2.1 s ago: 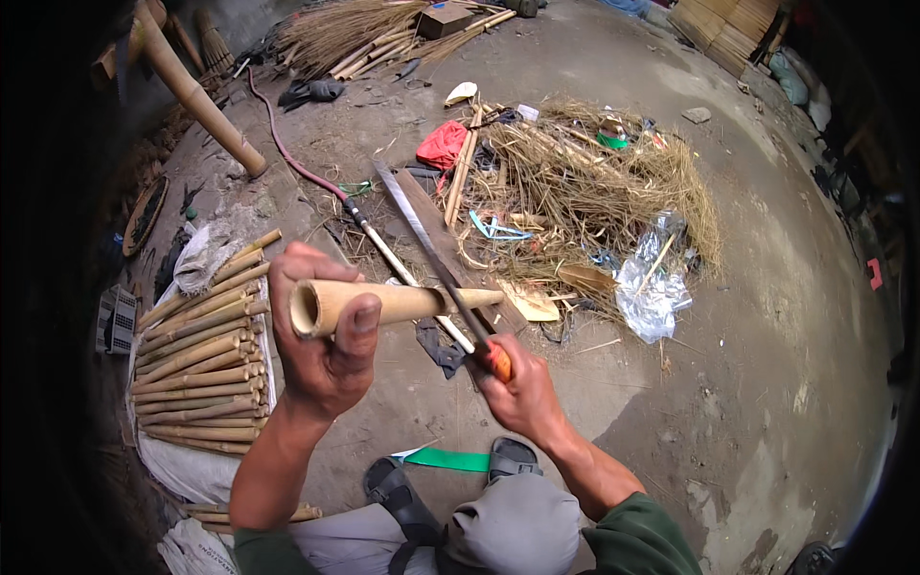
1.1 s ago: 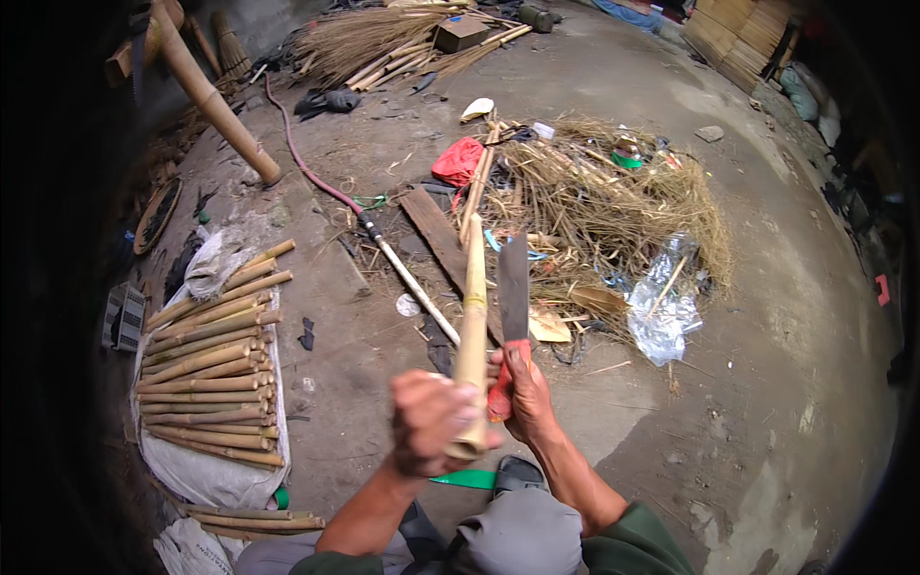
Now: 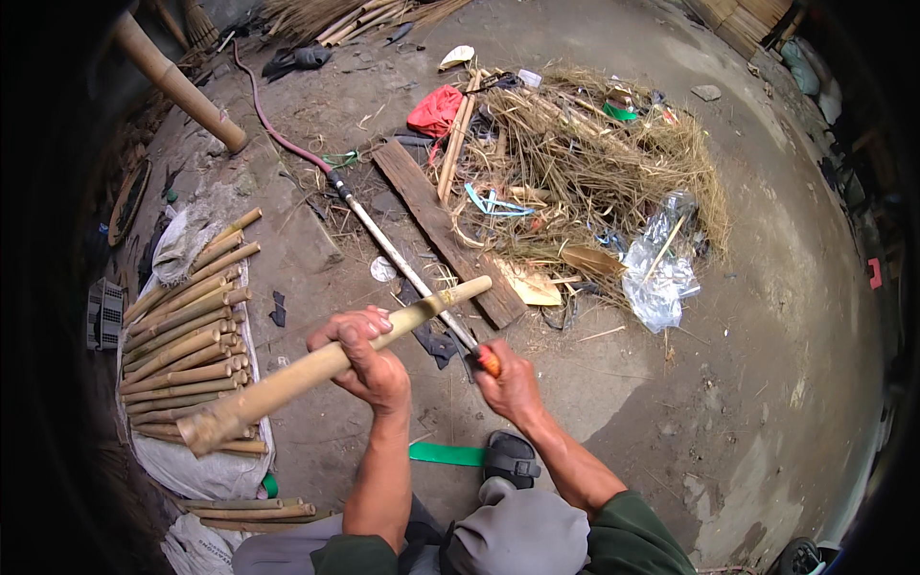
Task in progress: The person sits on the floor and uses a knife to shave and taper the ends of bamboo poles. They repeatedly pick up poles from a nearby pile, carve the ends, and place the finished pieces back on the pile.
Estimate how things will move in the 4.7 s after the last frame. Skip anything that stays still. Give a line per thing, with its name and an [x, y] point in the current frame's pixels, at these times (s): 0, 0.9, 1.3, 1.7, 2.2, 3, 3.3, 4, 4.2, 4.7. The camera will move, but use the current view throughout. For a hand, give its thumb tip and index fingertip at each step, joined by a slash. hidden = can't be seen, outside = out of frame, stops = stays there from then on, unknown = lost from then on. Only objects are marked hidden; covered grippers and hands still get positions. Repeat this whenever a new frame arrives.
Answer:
machete with orange handle: [448, 322] [475, 280] [458, 321] [490, 291] [519, 250] [506, 235] [503, 266] [628, 207] [516, 264] [524, 262]
tan bamboo pole with dark-ringed end: [367, 342] [349, 348] [367, 344] [348, 304] [363, 266] [396, 244] [396, 232] [434, 212] [429, 218] [442, 221]
left hand: [343, 327]/[348, 328] [325, 338]/[335, 346] [355, 340]/[355, 344] [300, 297]/[307, 298] [361, 240]/[373, 252] [409, 207]/[411, 225] [420, 187]/[428, 214] [464, 180]/[458, 209] [462, 182]/[456, 208] [474, 183]/[471, 218]
right hand: [477, 368]/[484, 352] [479, 342]/[487, 332] [472, 357]/[477, 344] [504, 342]/[518, 341] [496, 327]/[509, 313] [511, 325]/[521, 329] [509, 327]/[523, 332] [545, 311]/[545, 325] [522, 327]/[532, 336] [523, 326]/[534, 333]

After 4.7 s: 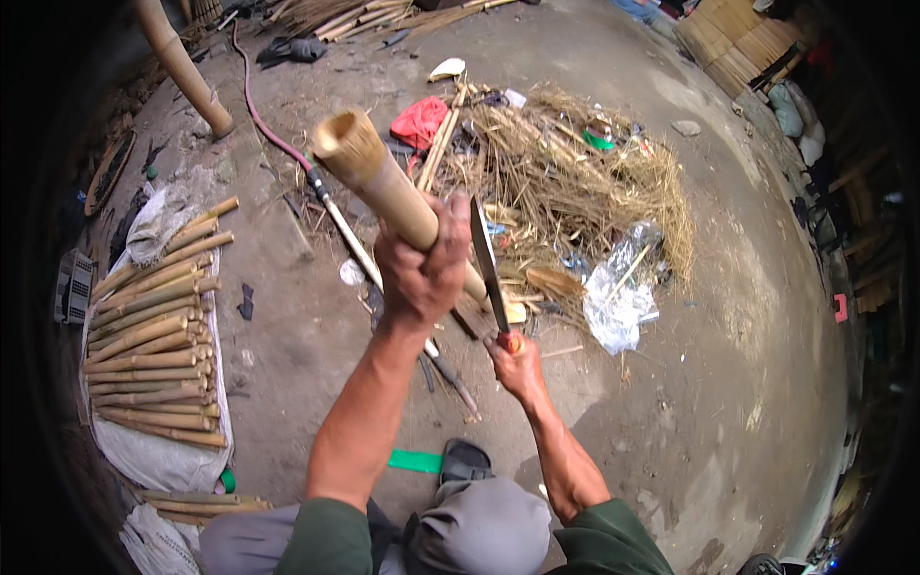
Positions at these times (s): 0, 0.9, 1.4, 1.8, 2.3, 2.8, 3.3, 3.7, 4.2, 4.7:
machete with orange handle: [492, 277] [474, 253] [483, 260] [490, 269] [478, 273] [514, 240] [466, 291] [483, 303] [459, 268] [480, 298]
tan bamboo pole with dark-ringed end: [424, 233] [401, 204] [404, 206] [407, 214] [400, 214] [402, 213] [364, 230] [351, 244] [370, 247] [374, 251]
left hand: [459, 201]/[451, 233] [429, 170]/[420, 202] [432, 173]/[427, 203] [431, 176]/[425, 208] [432, 183]/[423, 221] [429, 180]/[428, 209] [359, 192]/[363, 223] [318, 204]/[319, 226] [393, 214]/[380, 239] [387, 222]/[378, 246]
right hand: [486, 339]/[495, 347] [471, 321]/[481, 331] [474, 327]/[487, 339] [474, 331]/[484, 345] [478, 321]/[490, 328] [487, 316]/[495, 325] [470, 346]/[481, 346] [483, 352]/[494, 360] [461, 321]/[471, 331] [479, 352]/[488, 361]

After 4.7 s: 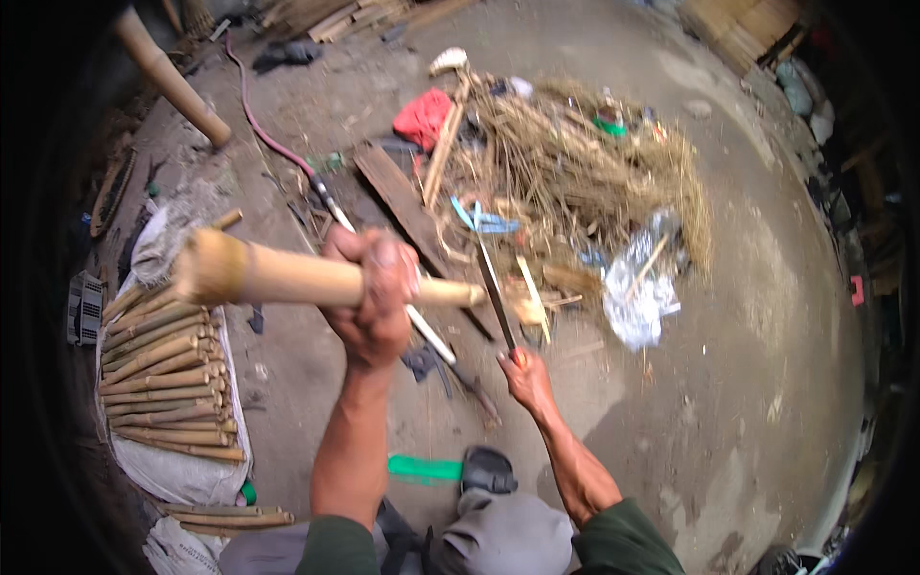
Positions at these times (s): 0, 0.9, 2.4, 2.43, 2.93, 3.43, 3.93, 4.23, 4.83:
machete with orange handle: [496, 299] [460, 322] [515, 329] stops
tan bamboo pole with dark-ringed end: [367, 285] [386, 331] [267, 256] [247, 250] [206, 527] [236, 543] [238, 555] [238, 555] hidden
greenish bamboo pole: hidden hidden hidden hidden hidden [228, 507] [210, 517] [212, 527] [190, 547]
white woven sack: [170, 378] [170, 378] [170, 378] [170, 378] [170, 378] [170, 378] [170, 378] [170, 378] [178, 429]
left hand: [384, 242]/[376, 267] [307, 335]/[308, 339] [373, 272]/[370, 270] [345, 266]/[341, 265] [221, 511]/[227, 516] [253, 530]/[251, 539] [248, 508]/[235, 507] [254, 510]/[241, 508] [219, 500]/[211, 495]
right hand: [497, 356]/[507, 364] [467, 355]/[476, 349] [517, 372]/[525, 381] [518, 371]/[525, 380] [520, 365]/[528, 375] [516, 361]/[527, 365] [517, 361]/[528, 366] [522, 364]/[533, 368] [522, 368]/[533, 370]

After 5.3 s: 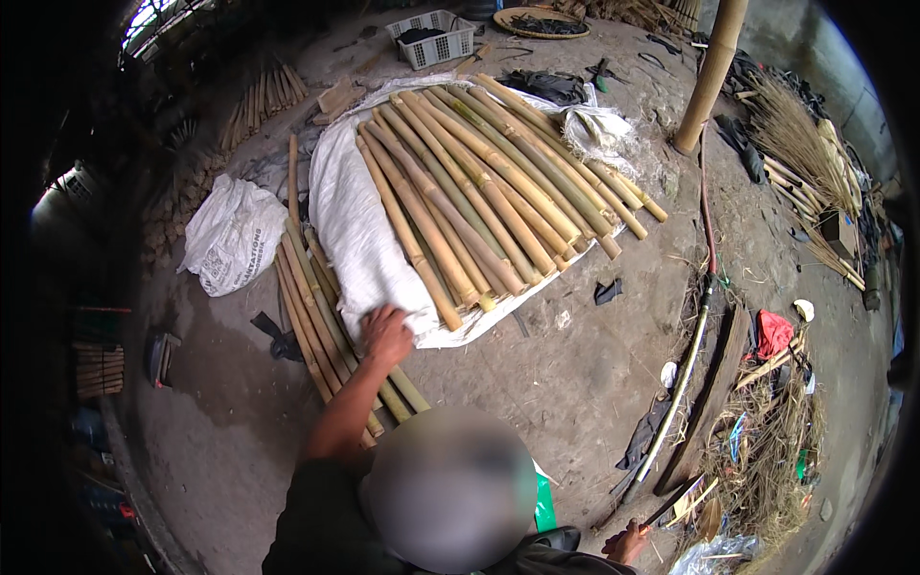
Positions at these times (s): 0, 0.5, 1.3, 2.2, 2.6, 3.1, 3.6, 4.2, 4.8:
yellow-brown bamboo pole: [405, 233] [404, 232] [414, 234] [326, 343] [328, 350] [328, 350] hidden hidden hidden
pair of tan bamboo poles: [441, 214] [441, 214] [441, 214] [441, 214] [422, 224] [387, 251] [339, 277] [313, 349] [300, 346]
left hand: [405, 326]/[403, 316] [434, 271]/[418, 266] [430, 257]/[438, 258] [328, 313]/[303, 311] [442, 258]/[420, 257] [406, 290]/[424, 288] [371, 331]/[375, 320] [325, 393]/[304, 379] [462, 264]/[445, 265]
right hand: [635, 522]/[632, 528] [633, 516]/[612, 533] [634, 520]/[633, 526] [630, 520]/[629, 524] [634, 519]/[633, 524] [631, 518]/[632, 523] [630, 515]/[615, 527] [633, 509]/[614, 526] [629, 518]/[610, 537]

